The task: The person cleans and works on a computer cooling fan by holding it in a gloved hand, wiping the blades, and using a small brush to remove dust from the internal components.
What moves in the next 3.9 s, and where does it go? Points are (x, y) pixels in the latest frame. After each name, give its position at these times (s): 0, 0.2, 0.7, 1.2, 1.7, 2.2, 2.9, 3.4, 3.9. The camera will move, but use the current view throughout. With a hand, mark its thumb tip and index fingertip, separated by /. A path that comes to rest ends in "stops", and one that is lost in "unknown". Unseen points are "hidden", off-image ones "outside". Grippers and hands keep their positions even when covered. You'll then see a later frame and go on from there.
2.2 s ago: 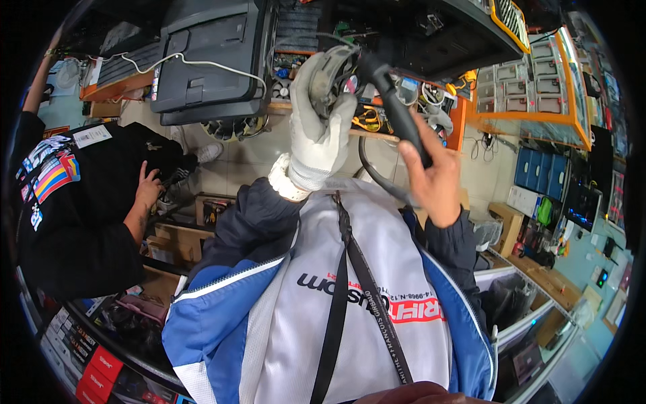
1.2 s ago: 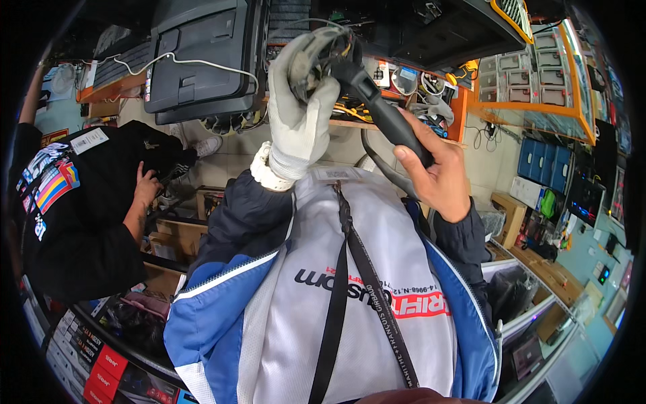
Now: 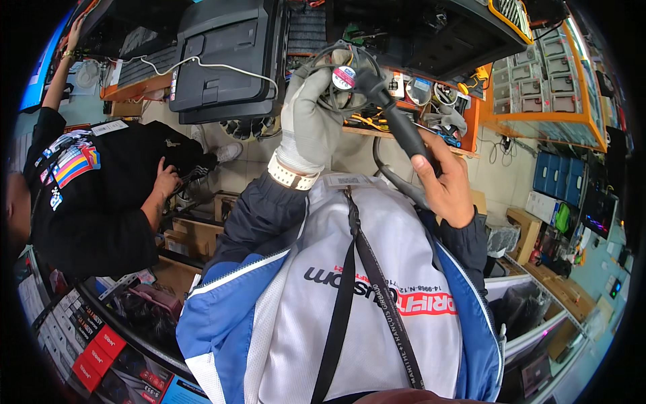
round black cooling fan: (343, 78) (347, 80) (353, 81) (352, 80) (340, 77) (364, 87) (363, 88) (365, 78) (370, 73)
black vacuum nozzle with grey hose: (397, 116) (394, 131) (400, 134) (401, 133) (381, 139) (436, 90) (445, 120) (406, 136) (422, 123)
left hand: (319, 72)/(327, 57) (332, 79)/(314, 66) (344, 87)/(320, 72) (338, 87)/(330, 76) (320, 86)/(312, 75) (331, 86)/(343, 61) (366, 90)/(351, 72) (369, 87)/(341, 69) (371, 80)/(345, 61)
right hand: (415, 155)/(417, 135) (419, 163)/(418, 143) (416, 167)/(418, 145) (412, 169)/(414, 145) (406, 170)/(410, 142) (407, 126)/(412, 116) (437, 146)/(436, 136) (426, 161)/(430, 140) (421, 161)/(429, 134)

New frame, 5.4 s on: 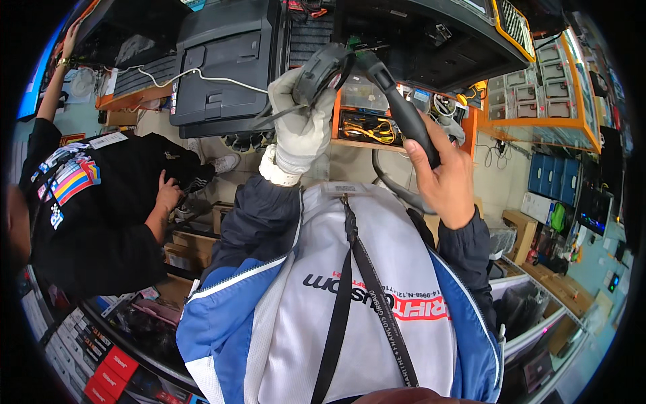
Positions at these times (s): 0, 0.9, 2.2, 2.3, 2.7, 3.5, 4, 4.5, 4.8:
round black cooling fan: (323, 74) (333, 67) (341, 66) (332, 61) (328, 58) (330, 70) (283, 80) (266, 86) (261, 84)
black vacuum nozzle with grey hose: (402, 108) (404, 101) (397, 94) (388, 90) (383, 91) (460, 106) (434, 94) (439, 105) (435, 113)
left hand: (330, 99)/(299, 70) (334, 83)/(297, 61) (349, 78)/(319, 55) (342, 76)/(312, 50) (339, 75)/(308, 42) (331, 86)/(318, 49) (286, 93)/(280, 66) (269, 97)/(263, 76) (271, 95)/(252, 72)
right hand: (404, 144)/(413, 116) (424, 139)/(420, 112) (408, 125)/(415, 103) (398, 124)/(407, 103) (387, 125)/(402, 102) (453, 137)/(444, 114) (460, 87)/(403, 87) (504, 93)/(464, 37) (470, 101)/(489, 54)

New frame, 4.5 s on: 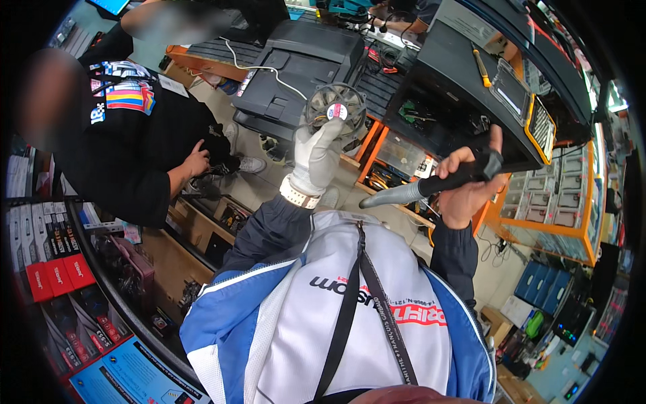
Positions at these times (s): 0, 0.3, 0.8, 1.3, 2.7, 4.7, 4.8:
round black cooling fan: (336, 112) (333, 109) (340, 123) (351, 108) (416, 124) (360, 164) (362, 163)
black vacuum nozzle with grey hose: (456, 177) (454, 180) (437, 168) (416, 171) (389, 167) (362, 203) (363, 203)
left hand: (335, 122)/(337, 104) (337, 121)/(329, 96) (343, 134)/(331, 109) (359, 120)/(345, 94) (418, 129)/(409, 111) (366, 171)/(365, 162) (367, 171)/(365, 163)
right hand: (508, 178)/(493, 130) (479, 177)/(506, 146) (431, 152)/(452, 124) (402, 165)/(406, 148) (407, 157)/(399, 163) (361, 217)/(369, 214) (363, 218)/(370, 216)

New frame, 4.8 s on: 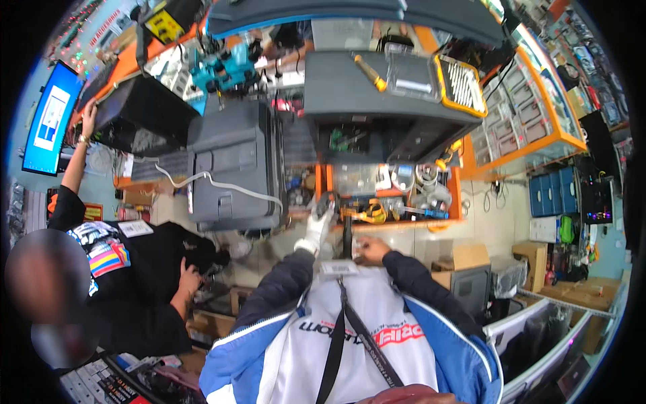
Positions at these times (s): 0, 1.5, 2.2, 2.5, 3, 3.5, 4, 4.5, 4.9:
round black cooling fan: (325, 204) (336, 196) (369, 196) (369, 194) (387, 211) (403, 246) stops
black vacuum nozzle with grey hose: (347, 235) (372, 256) stops
yellow and black paintbrush: hidden hidden (399, 216) (396, 206) (407, 247) (406, 273) (401, 267) stops
left hand: (333, 210)/(328, 202) (335, 199)/(337, 196) (367, 200)/(369, 200) (367, 197)/(366, 196) (381, 215)/(387, 203) (397, 246)/(399, 247) (398, 240)/(399, 244) (392, 241)/(394, 244) (398, 239)/(397, 238)
right hand: (353, 250)/(359, 243) (449, 132)/(464, 116) (392, 214)/(394, 212) (389, 205)/(391, 203) (405, 242)/(406, 240) (408, 270)/(411, 270) (404, 265)/(405, 265) stops

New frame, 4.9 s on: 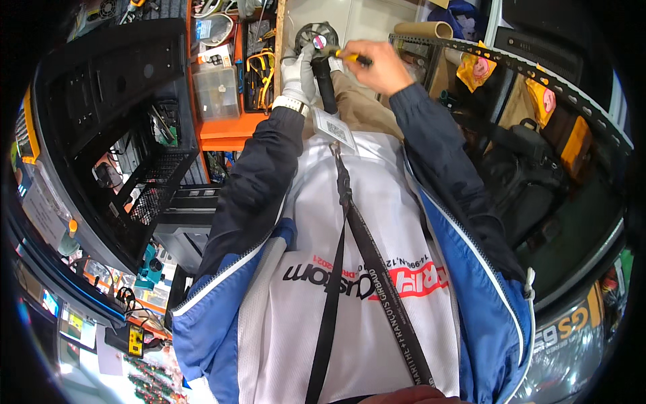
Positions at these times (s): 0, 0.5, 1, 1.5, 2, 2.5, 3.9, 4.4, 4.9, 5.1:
round black cooling fan: (317, 41) (322, 41) (319, 38) (317, 41) (309, 45) (310, 43) (309, 48) (306, 48) (311, 42) (311, 40)
yellow and black paintbrush: (347, 56) (347, 57) (354, 46) (338, 61) (332, 66) (347, 38) (330, 69) (341, 48) (345, 36) (348, 33)
left hand: (309, 43)/(308, 42) (318, 47)/(303, 38) (317, 43)/(308, 43) (317, 49)/(302, 48) (307, 51)/(291, 53) (312, 50)/(299, 53) (310, 55)/(290, 51) (305, 54)/(291, 52) (312, 49)/(298, 39) (309, 45)/(296, 36)
right hand: (351, 56)/(346, 49) (352, 64)/(342, 57) (356, 54)/(348, 47) (343, 65)/(332, 61) (340, 59)/(333, 54) (355, 42)/(347, 35) (335, 80)/(324, 74) (341, 62)/(333, 53) (338, 46)/(333, 40) (339, 43)/(336, 38)

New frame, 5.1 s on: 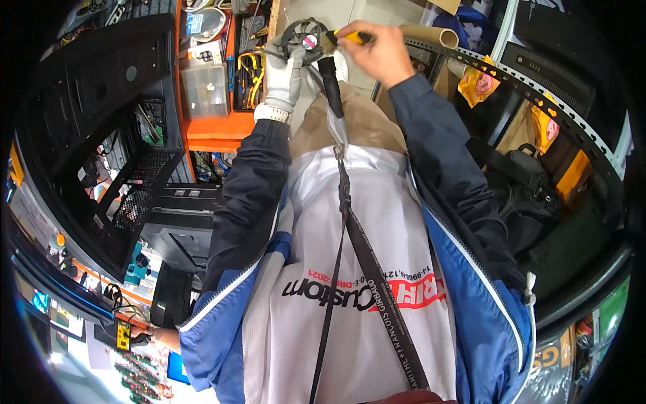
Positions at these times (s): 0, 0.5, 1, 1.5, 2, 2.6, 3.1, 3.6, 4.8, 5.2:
round black cooling fan: (307, 41) (310, 34) (304, 34) (310, 35) (312, 36) (318, 31) (319, 28) (310, 36) (314, 36) (317, 32)
yellow and black paintbrush: (346, 37) (333, 50) (344, 38) (364, 24) (352, 35) (362, 32) (344, 60) (346, 49) (390, 29) (355, 37)
left hand: (304, 47)/(291, 36) (313, 38)/(310, 31) (304, 37)/(300, 29) (308, 45)/(300, 31) (308, 36)/(302, 32) (320, 31)/(313, 23) (323, 28)/(308, 19) (315, 35)/(299, 30) (320, 39)/(306, 31) (324, 37)/(304, 27)
right hand: (336, 48)/(333, 42) (338, 49)/(333, 42) (343, 38)/(341, 32) (353, 24)/(351, 28) (352, 28)/(350, 31) (354, 33)/(356, 34) (342, 51)/(348, 48) (332, 57)/(337, 51) (390, 31)/(390, 30) (366, 36)/(364, 30)

